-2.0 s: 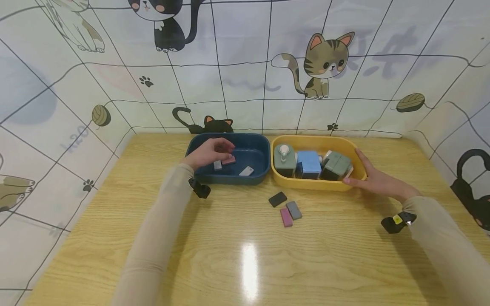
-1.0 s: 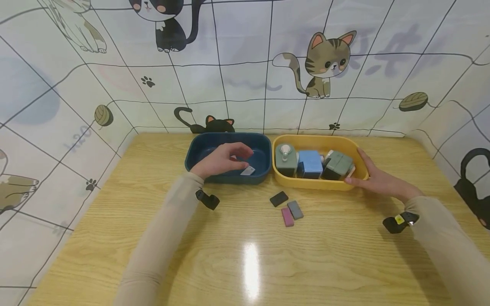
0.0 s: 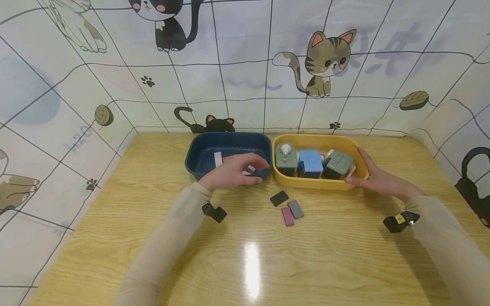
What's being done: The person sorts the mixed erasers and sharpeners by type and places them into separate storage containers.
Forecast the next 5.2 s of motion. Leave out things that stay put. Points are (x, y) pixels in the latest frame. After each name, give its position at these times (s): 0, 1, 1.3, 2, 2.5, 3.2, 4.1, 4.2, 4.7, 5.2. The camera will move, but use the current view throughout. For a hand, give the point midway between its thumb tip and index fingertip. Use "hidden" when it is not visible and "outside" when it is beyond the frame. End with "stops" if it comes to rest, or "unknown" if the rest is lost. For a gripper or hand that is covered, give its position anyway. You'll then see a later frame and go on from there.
left hand: (268, 175) (280, 192) (283, 197) (285, 201) stops

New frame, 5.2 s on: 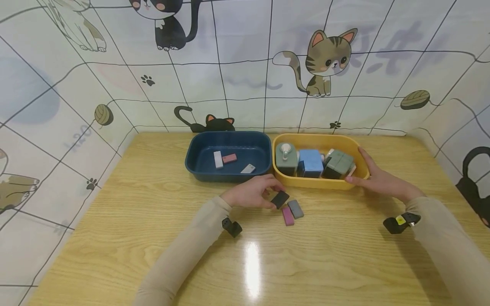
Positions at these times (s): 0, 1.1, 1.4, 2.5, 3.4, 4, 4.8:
black eraser: (280, 199) (274, 183) (269, 179) (247, 160) (233, 158) (229, 167) (229, 167)
left hand: (284, 201) (277, 185) (272, 179) (250, 162) (237, 159) (234, 156) (238, 156)

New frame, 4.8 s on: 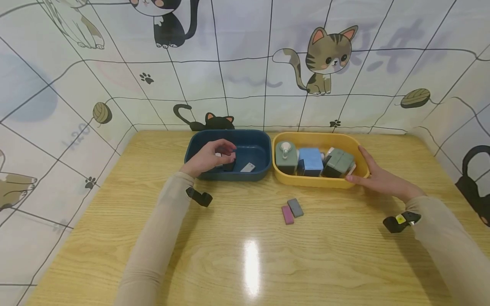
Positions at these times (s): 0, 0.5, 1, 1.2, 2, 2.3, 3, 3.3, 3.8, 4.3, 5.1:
left hand: (237, 154) (241, 158) (250, 162) (253, 163) (261, 167) (266, 171) (273, 183) (278, 194) (282, 200) (287, 214) (289, 214)

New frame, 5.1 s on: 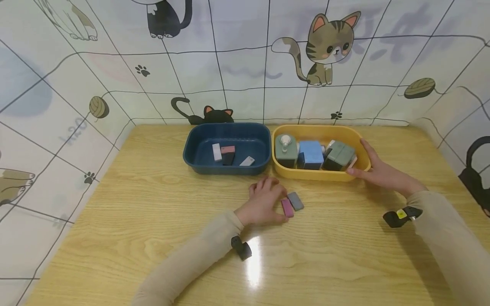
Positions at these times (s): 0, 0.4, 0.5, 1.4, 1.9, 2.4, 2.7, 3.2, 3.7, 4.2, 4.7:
magenta eraser: (287, 207) (286, 201) (285, 199) (284, 191) (277, 181) (269, 171) (263, 163) (254, 151) (241, 143) (233, 139) (232, 138)
left hand: (289, 208) (288, 202) (287, 200) (286, 193) (279, 183) (270, 172) (265, 163) (256, 152) (243, 144) (236, 140) (234, 137)

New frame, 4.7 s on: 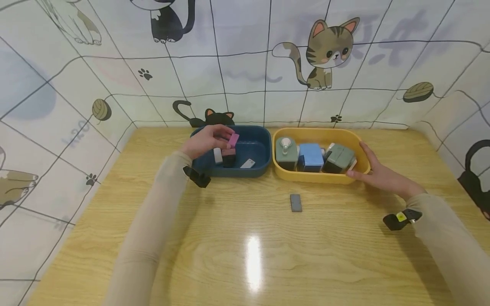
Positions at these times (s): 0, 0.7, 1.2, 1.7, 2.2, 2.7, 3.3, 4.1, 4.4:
magenta eraser: (233, 140) (238, 147) (245, 159) stops
left hand: (235, 140) (240, 146) (240, 146) (242, 148) (244, 150) (247, 151) (251, 154) (260, 162) (263, 165)

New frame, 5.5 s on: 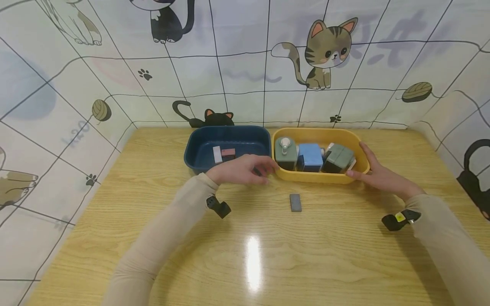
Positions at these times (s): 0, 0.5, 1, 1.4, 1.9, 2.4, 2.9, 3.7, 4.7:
left hand: (277, 177) (282, 183) (284, 188) (286, 192) (296, 197) (300, 202) (302, 205) (301, 202) (301, 199)

